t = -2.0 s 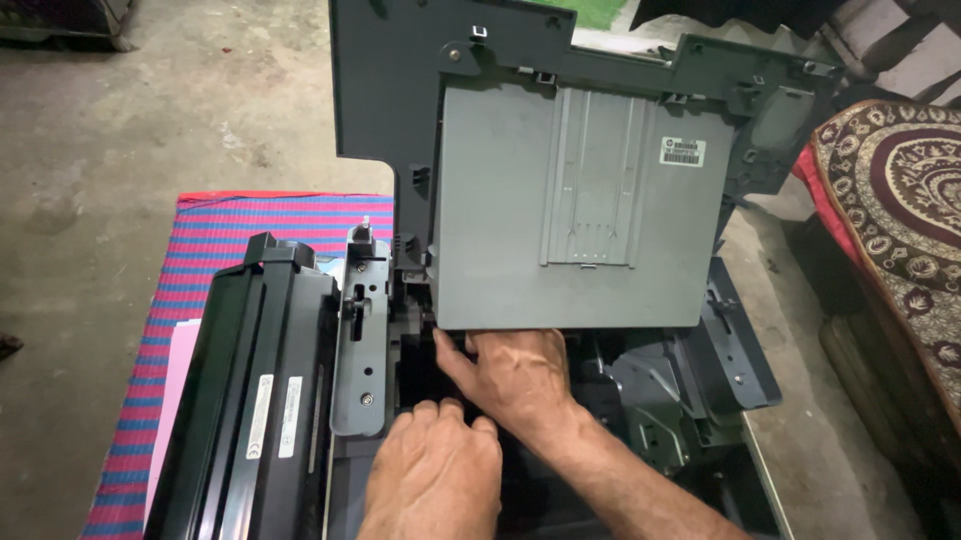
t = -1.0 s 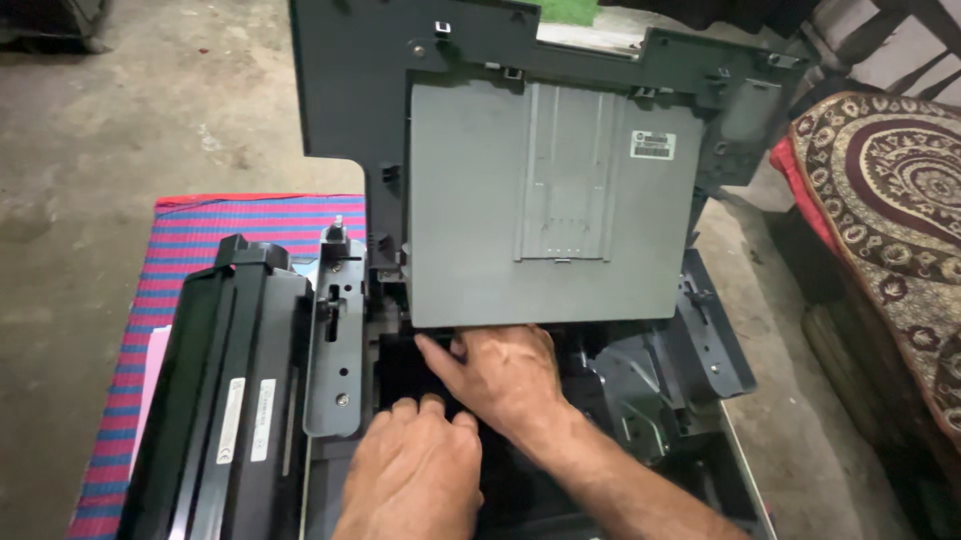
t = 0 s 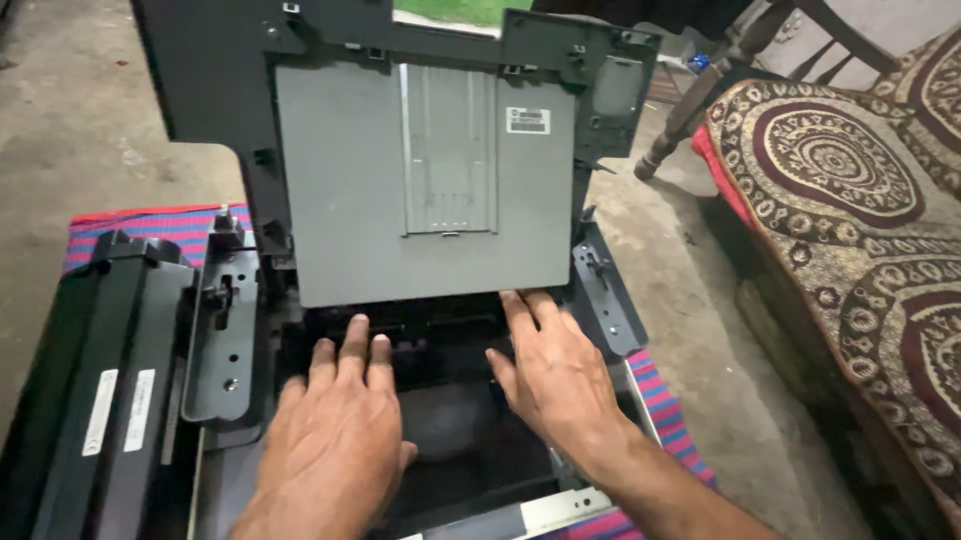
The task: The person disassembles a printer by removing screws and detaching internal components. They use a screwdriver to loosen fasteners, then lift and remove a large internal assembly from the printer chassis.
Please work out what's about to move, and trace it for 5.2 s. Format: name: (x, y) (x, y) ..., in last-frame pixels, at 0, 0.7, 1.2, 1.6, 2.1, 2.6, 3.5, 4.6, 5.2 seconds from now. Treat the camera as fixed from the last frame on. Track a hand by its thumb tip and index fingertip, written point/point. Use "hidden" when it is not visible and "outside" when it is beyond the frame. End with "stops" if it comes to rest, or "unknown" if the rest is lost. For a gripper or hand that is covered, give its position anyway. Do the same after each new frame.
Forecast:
left hand: (403, 455)/(376, 331) (399, 419)/(381, 309) (408, 453)/(389, 385) (403, 492)/(380, 404) (386, 508)/(365, 498) (486, 496)/(448, 483) (526, 521)/(507, 536) (540, 532)/outside (507, 497)/(463, 474)
right hand: (494, 355)/(510, 289) (504, 373)/(514, 295) (527, 347)/(525, 308) (512, 439)/(497, 373) (495, 464)/(471, 367) (495, 452)/(466, 363) (483, 463)/(457, 374) (479, 450)/(453, 362) (537, 306)/(526, 291)

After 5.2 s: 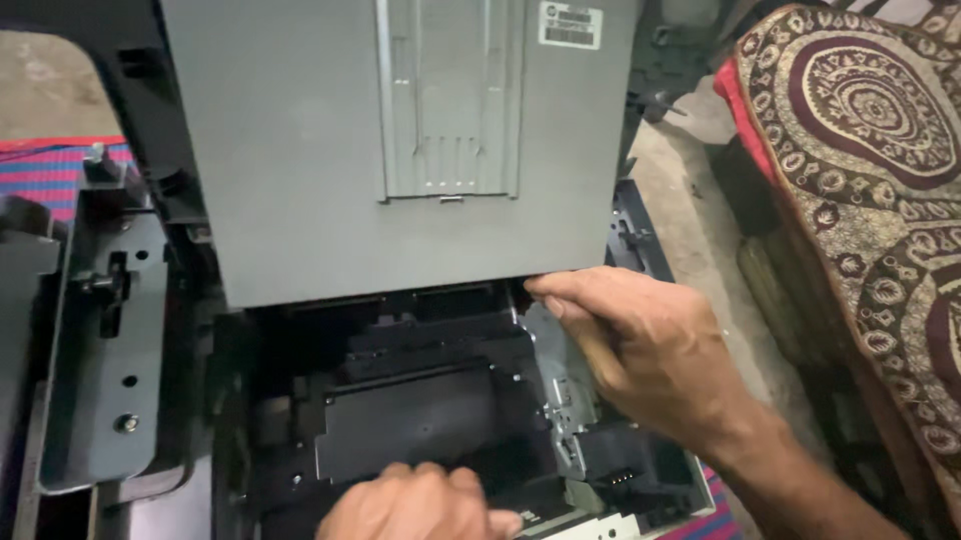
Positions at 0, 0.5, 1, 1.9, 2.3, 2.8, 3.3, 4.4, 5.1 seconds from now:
green-handled screwdriver: hidden hidden hidden hidden hidden hidden hidden (733, 387) (676, 412)
left hand: (500, 516)/(450, 487) (458, 531)/(408, 522) (437, 521)/(406, 432) (368, 459)/(382, 384) (368, 490)/(379, 386) (344, 442)/(358, 378) (410, 472)/(414, 375) (613, 494)/(615, 414) (675, 482)/(705, 421)
right hand: (556, 306)/(542, 285) (583, 298)/(570, 271) (582, 310)/(577, 279) (623, 322)/(618, 289) (691, 293)/(687, 259) (624, 357)/(629, 340) (588, 379)/(596, 363) (609, 377)/(616, 344) (569, 402)/(581, 372)

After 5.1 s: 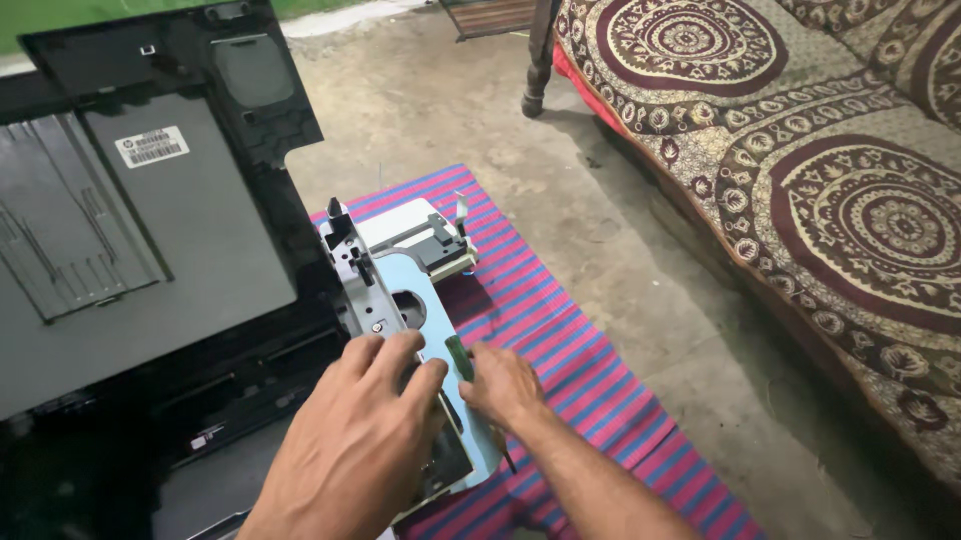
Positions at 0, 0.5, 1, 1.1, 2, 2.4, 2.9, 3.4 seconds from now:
red and black screwdriver: hidden (452, 387) (449, 367) (448, 367) (470, 313) (475, 293) (170, 475) hidden
green-handled screwdriver: (464, 366) (470, 345) (470, 345) (470, 345) hidden hidden hidden hidden
left hand: (429, 427)/(439, 368) (435, 336)/(445, 320) (444, 321)/(434, 313) (443, 324)/(437, 315) (453, 276)/(459, 250) (430, 245)/(430, 201) (284, 239)/(289, 223) (103, 405)/(125, 410)
right hand: (462, 383)/(472, 353) (460, 371)/(470, 345) (435, 394)/(449, 384) (435, 394)/(450, 386) (433, 330)/(451, 309) (417, 318)/(439, 289) (367, 335)/(380, 289) (272, 339)/(272, 307)

